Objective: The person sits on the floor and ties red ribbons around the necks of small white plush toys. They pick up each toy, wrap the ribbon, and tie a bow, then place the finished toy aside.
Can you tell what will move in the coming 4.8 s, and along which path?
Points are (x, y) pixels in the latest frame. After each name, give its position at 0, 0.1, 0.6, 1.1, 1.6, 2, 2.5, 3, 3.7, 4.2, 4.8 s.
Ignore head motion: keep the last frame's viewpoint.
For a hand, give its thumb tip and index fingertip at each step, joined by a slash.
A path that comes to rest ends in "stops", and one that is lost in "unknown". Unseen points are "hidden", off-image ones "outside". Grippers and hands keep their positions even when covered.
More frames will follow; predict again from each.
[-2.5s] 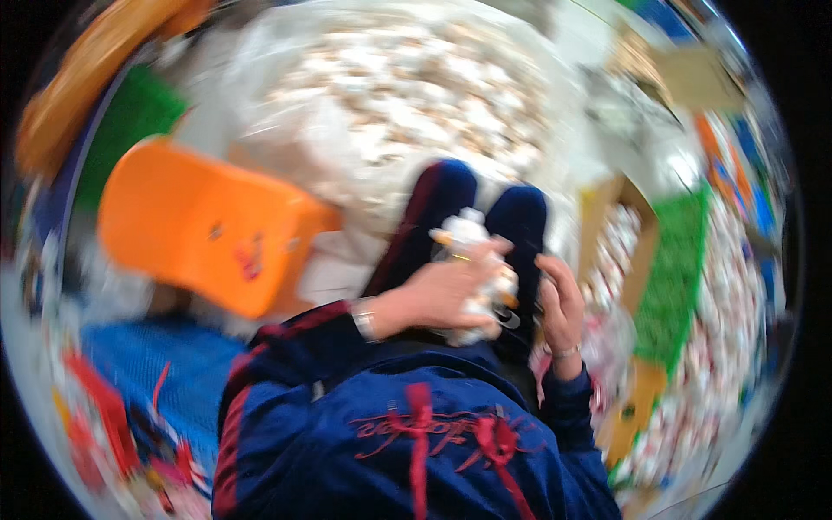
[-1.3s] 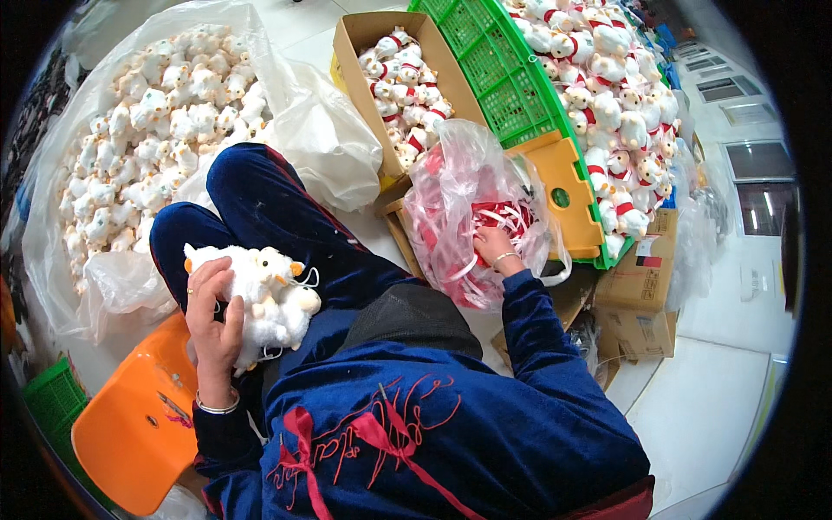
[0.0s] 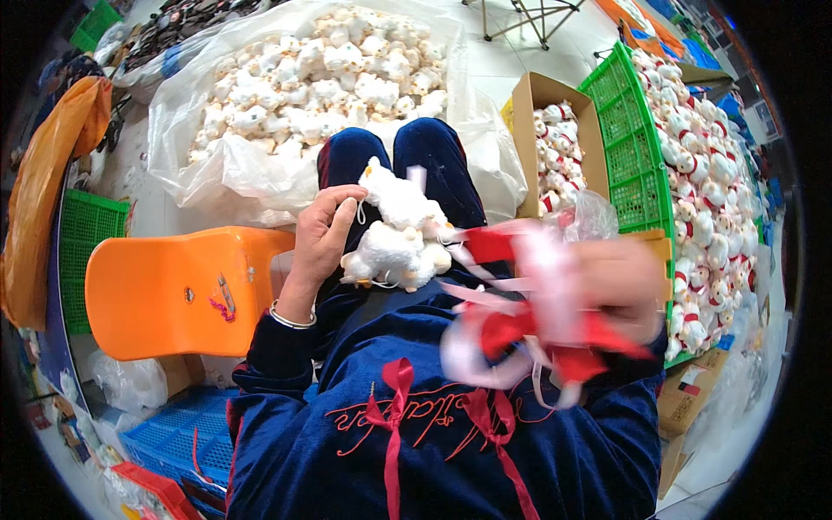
white plush lamb: (403, 201) (403, 201) (403, 201) (403, 201) (403, 201) hidden hidden hidden (386, 193) (406, 165) (414, 154)
bunch of red bibs with ribbons: (533, 305) (442, 303) (421, 291) stops
red bib with pale ribbon ties: hidden hidden (417, 241) (422, 228) (424, 220) (422, 206) (415, 149) (399, 156) (327, 165) (359, 164) (381, 176)
left hand: (350, 202)/(362, 196) (336, 203)/(357, 203) (378, 236)/(377, 215) (375, 223)/(387, 206) (397, 188)/(408, 214) (410, 180)/(404, 207) (414, 158)/(407, 149) (402, 172)/(397, 151) (308, 182)/(317, 173) (365, 174)/(370, 173) (397, 170)/(401, 167)
right hand: (547, 336)/(529, 292) (454, 324)/(431, 289) (457, 245)/(453, 232) (434, 225)/(437, 238) (448, 207)/(442, 230) (428, 202)/(436, 220) (425, 153)/(419, 157) (407, 187)/(394, 172) (393, 214)/(399, 193) (416, 167)/(394, 136) (407, 173)/(417, 155)

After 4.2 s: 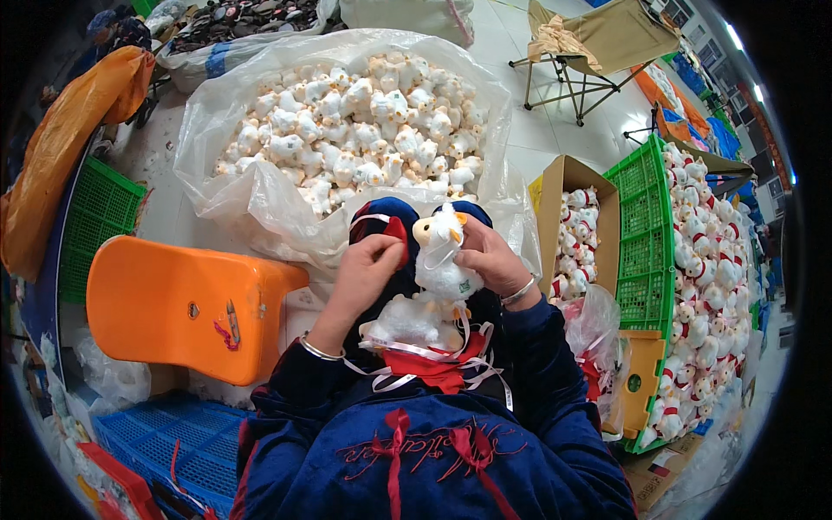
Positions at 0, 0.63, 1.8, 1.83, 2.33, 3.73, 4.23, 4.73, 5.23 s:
white plush lamb: (443, 253) (452, 237) (451, 265) (450, 265) (437, 248) (430, 230) (432, 233) (438, 236) (440, 236)
red bib with pale ribbon ties: (394, 235) (414, 253) (453, 224) (452, 228) (454, 228) (460, 249) (456, 245) (457, 250) (460, 251)
left hand: (398, 247)/(402, 246) (431, 252)/(434, 248) (428, 266)/(435, 253) (429, 270)/(436, 255) (435, 269)/(433, 248) (414, 237)/(430, 234) (419, 241)/(432, 236) (428, 246)/(438, 241) (421, 244)/(436, 238)
right hand: (453, 259)/(435, 218) (440, 258)/(451, 239) (456, 291)/(435, 230) (456, 291)/(438, 233) (442, 278)/(437, 232) (517, 195)/(512, 209) (448, 241)/(440, 235) (468, 220)/(465, 216) (462, 237)/(453, 241)

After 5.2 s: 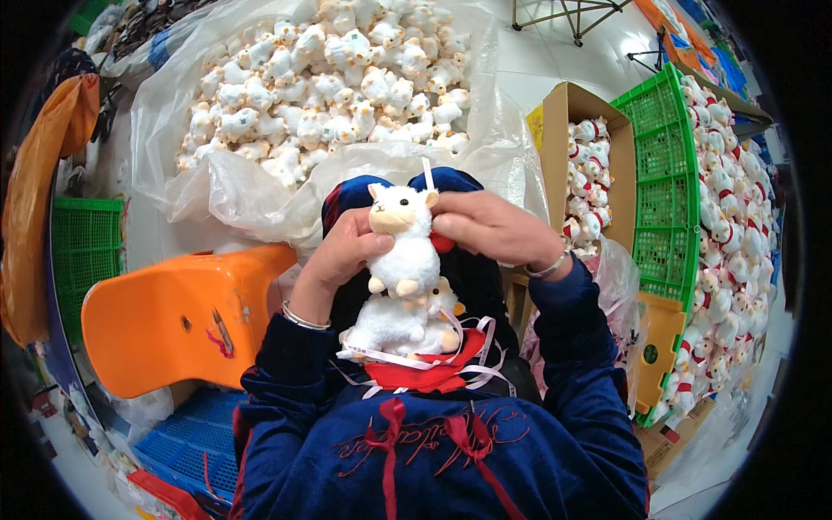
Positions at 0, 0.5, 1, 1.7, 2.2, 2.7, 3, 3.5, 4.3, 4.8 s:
white plush lamb: (403, 242) (412, 229) stops
red bib with pale ribbon ties: (441, 238) (433, 226) (413, 233) (414, 234) (417, 221) (417, 205) stops
left hand: (388, 239)/(411, 218) (410, 231)/(390, 233) (410, 240)/(388, 241) (408, 249)/(388, 246) (405, 229)/(388, 227) (412, 208)/(406, 204) (420, 201)/(418, 201) (419, 205)/(415, 206) (419, 206)/(415, 207) (411, 205)/(411, 197)
right hand: (441, 222)/(432, 223) (444, 221)/(452, 223) (435, 240)/(443, 238) (432, 237)/(447, 229) (421, 223)/(435, 220) (423, 210)/(428, 202) (428, 214)/(430, 203) (421, 194)/(426, 195) (408, 115)/(416, 132) (415, 166)/(420, 176)

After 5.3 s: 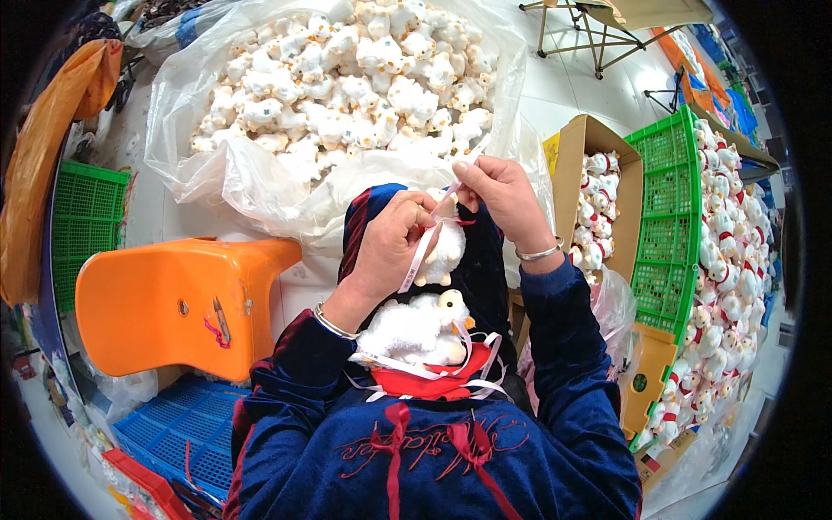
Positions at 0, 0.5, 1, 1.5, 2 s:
left hand: (440, 231)/(427, 230) (435, 239)/(427, 231) (432, 239)/(425, 233) (438, 235)/(431, 227) (438, 218)/(431, 211)
right hand: (455, 166)/(456, 189) (481, 167)/(471, 186) (480, 188)/(476, 185) (471, 211)/(476, 203) (465, 240)/(468, 232)

